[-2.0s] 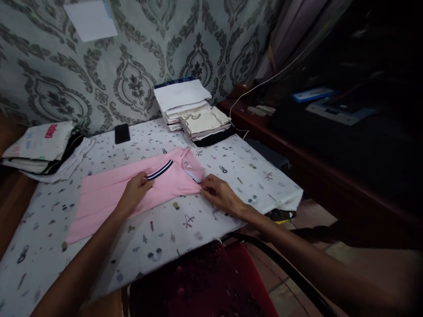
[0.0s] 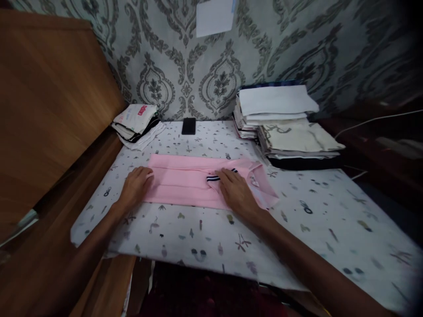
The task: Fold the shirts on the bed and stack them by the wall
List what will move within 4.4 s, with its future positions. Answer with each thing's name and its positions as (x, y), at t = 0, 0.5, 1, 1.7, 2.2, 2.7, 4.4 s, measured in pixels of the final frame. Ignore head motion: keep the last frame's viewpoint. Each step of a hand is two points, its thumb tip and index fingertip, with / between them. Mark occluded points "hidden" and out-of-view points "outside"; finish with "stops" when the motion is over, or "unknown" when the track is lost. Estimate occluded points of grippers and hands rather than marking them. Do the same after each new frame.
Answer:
pink polo shirt: (205, 182) (204, 183) (205, 182) (206, 181) (204, 182) (205, 183) (219, 184)
left hand: (153, 177)/(154, 176) (175, 197)/(181, 196) (178, 200)/(185, 192) (150, 183)/(153, 182) (141, 179)/(144, 176) (157, 201)/(161, 182) (209, 156)/(203, 156)
right hand: (222, 183)/(213, 173) (222, 173)/(221, 176) (211, 179)/(207, 168) (196, 191)/(191, 185) (187, 196)/(179, 189) (179, 188)/(172, 184) (200, 198)/(206, 196)

